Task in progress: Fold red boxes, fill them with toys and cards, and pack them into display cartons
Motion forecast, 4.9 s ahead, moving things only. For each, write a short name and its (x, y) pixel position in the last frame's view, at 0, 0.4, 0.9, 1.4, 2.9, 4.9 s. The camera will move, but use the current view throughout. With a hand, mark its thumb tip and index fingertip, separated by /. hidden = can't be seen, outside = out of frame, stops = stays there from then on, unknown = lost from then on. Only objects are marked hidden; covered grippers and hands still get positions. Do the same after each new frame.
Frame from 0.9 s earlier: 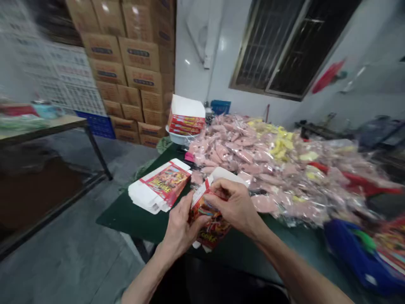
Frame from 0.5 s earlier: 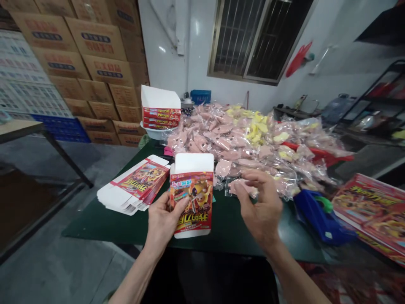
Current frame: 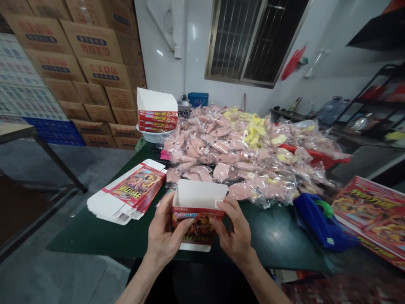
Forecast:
red printed toy box: (197, 220) (208, 222) (211, 225) (214, 231) (220, 238) hidden
left hand: (187, 219)/(171, 193) (187, 209)/(188, 199) (189, 216)/(203, 211) (201, 218)/(207, 215) (206, 221)/(225, 218) unknown
right hand: (216, 220)/(220, 206) (235, 212)/(232, 208) (237, 217)/(228, 211) (233, 220)/(227, 213) (219, 237)/(243, 219) (353, 214)/(351, 214)

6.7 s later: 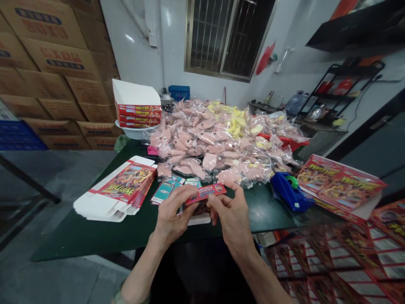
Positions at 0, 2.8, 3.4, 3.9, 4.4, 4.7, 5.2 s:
red printed toy box: (204, 203) (206, 234) (198, 212) (219, 230) (220, 217) (212, 219) (206, 216)
bagged pink and white toy: hidden hidden (272, 176) (260, 198) (249, 182) (230, 190) hidden
left hand: (195, 203)/(198, 192) (202, 239)/(200, 213) (204, 215)/(196, 205) (224, 234)/(219, 217) (221, 224)/(212, 212) (216, 228)/(206, 215) (210, 230)/(205, 214)
right hand: (210, 194)/(224, 185) (221, 219)/(213, 216) (262, 192)/(269, 196) (255, 200)/(256, 193) (270, 190)/(271, 171) (241, 191)/(240, 189) (212, 223)/(206, 212)

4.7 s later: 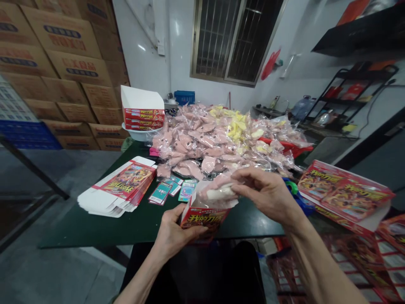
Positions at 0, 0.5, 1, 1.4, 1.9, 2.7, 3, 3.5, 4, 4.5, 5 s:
red printed toy box: (204, 220) (196, 215) (105, 240) (93, 242) (73, 253) (31, 279) (37, 275) (52, 262) (182, 212) (183, 211) (190, 207)
printed trading cards: hidden (186, 191) (186, 191) (183, 188) (183, 194) (160, 194) (160, 193) (160, 177) (167, 183) (183, 195) (189, 192)
left hand: (206, 228)/(198, 215) (200, 230)/(196, 214) (119, 243)/(106, 240) (105, 248)/(85, 239) (87, 258)/(67, 254) (55, 276)/(31, 271) (57, 273)/(34, 265) (77, 263)/(65, 257) (180, 229)/(177, 212) (187, 229)/(183, 212) (187, 215)/(166, 192)
right hand: (229, 191)/(228, 189) (199, 222)/(195, 210) (191, 200)/(189, 192) (186, 194)/(188, 200) (188, 198)/(191, 203) (153, 200)/(162, 196) (155, 201)/(163, 196) (171, 177)/(172, 182) unknown

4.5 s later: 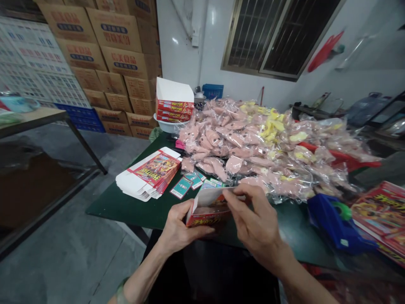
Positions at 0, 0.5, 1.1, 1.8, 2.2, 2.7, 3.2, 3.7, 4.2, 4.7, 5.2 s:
red printed toy box: (209, 210) (220, 209) (213, 207) (214, 210) (213, 214) (215, 215) (216, 215) (213, 215) (213, 212) (212, 200) (210, 199)
left hand: (213, 230)/(209, 211) (213, 216)/(195, 188) (203, 217)/(197, 200) (194, 198)/(199, 196) (197, 198)/(197, 196) (197, 205)/(199, 203) (202, 200)/(204, 199) (207, 202)/(206, 207) (206, 219)/(207, 204) (206, 198)/(194, 182) (209, 200)/(199, 184)
right hand: (233, 204)/(222, 193) (232, 205)/(245, 190) (221, 204)/(224, 189) (235, 202)/(243, 186) (237, 210)/(233, 206) (235, 222)/(233, 208) (235, 212)/(231, 209) (236, 220)/(230, 211) (230, 221)/(232, 209) (320, 215)/(314, 212) (366, 220)/(363, 221)

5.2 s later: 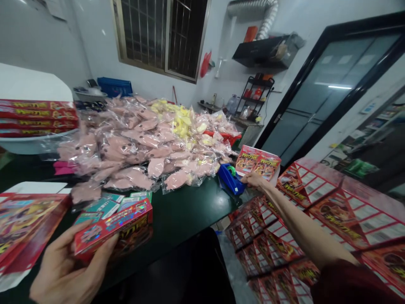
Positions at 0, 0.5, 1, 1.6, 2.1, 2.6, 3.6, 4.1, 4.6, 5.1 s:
red printed toy box: (118, 231) (116, 234) (114, 240) (108, 251) (104, 252) (110, 244) (283, 155) (264, 155) (239, 164) (239, 164)
red printed toy box: (19, 224) (19, 224) (19, 224) (19, 224) (19, 224) (19, 224) (19, 224) (19, 224) (19, 224) outside
right hand: (242, 174)/(241, 175) (245, 179)/(244, 179) (247, 185)/(248, 185) (136, 230)/(165, 187) (122, 231)/(149, 203) (124, 227)/(149, 202) (274, 157)/(272, 150) (256, 158)/(256, 151) (239, 158)/(242, 147) (4, 221)/(14, 202)

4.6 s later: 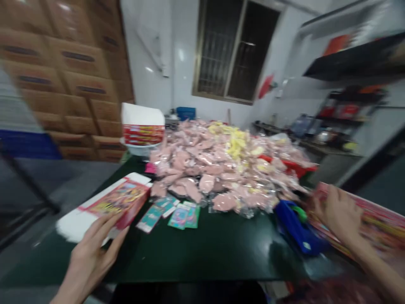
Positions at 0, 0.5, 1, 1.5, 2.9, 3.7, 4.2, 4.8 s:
red printed toy box: (114, 203) (94, 210) (85, 222) (168, 239) (194, 227) (198, 234) (196, 230) (197, 230)
left hand: (126, 229)/(125, 212) (115, 238)/(119, 219) (99, 235)/(73, 213) (172, 234)/(173, 224) (178, 216)/(184, 219) (187, 221)/(195, 221) (187, 230)/(192, 221) (185, 224)/(177, 204)
right hand: (311, 195)/(318, 183) (123, 194)/(128, 184) (119, 191)/(126, 195) (188, 214)/(184, 211) (214, 217)/(211, 214) (215, 223)/(211, 218) (213, 228)/(209, 216) (313, 220)/(313, 223)

